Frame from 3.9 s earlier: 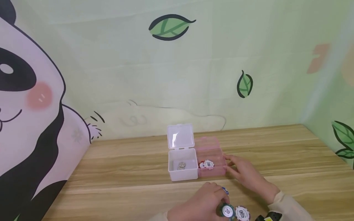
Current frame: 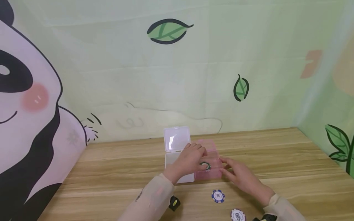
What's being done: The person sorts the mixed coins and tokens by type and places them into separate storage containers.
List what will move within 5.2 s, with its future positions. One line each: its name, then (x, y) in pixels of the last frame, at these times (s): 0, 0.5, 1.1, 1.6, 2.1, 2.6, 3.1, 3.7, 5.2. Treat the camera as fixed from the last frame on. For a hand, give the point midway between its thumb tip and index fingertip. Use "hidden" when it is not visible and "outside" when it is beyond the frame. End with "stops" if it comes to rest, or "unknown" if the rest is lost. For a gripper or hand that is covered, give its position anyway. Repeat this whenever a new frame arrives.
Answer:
left hand: (202, 157) (205, 159) (209, 168) (214, 178) (214, 188) (213, 190) (214, 190) (213, 192) (213, 186)

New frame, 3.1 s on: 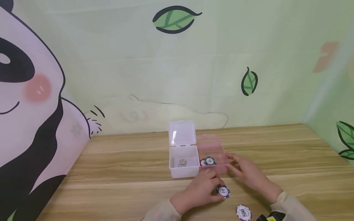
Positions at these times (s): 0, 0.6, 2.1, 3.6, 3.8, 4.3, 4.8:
blue poker chip: (223, 191) (222, 192) (223, 186) (211, 156) (211, 156) (211, 156) (211, 160)
left hand: (218, 185) (217, 187) (217, 181) (206, 152) stops

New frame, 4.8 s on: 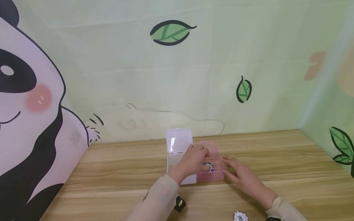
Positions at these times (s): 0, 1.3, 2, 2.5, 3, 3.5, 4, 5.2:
left hand: (205, 158) (217, 176) (228, 193) (233, 208) (232, 212) (232, 212) (232, 212) (230, 207)

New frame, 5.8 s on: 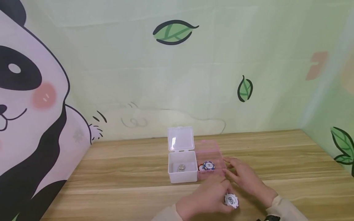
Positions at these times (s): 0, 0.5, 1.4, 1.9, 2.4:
white 500 poker chip: (231, 200) (222, 184) (211, 162) stops
left hand: (225, 193) (217, 178) (206, 159) (204, 158) (203, 158)

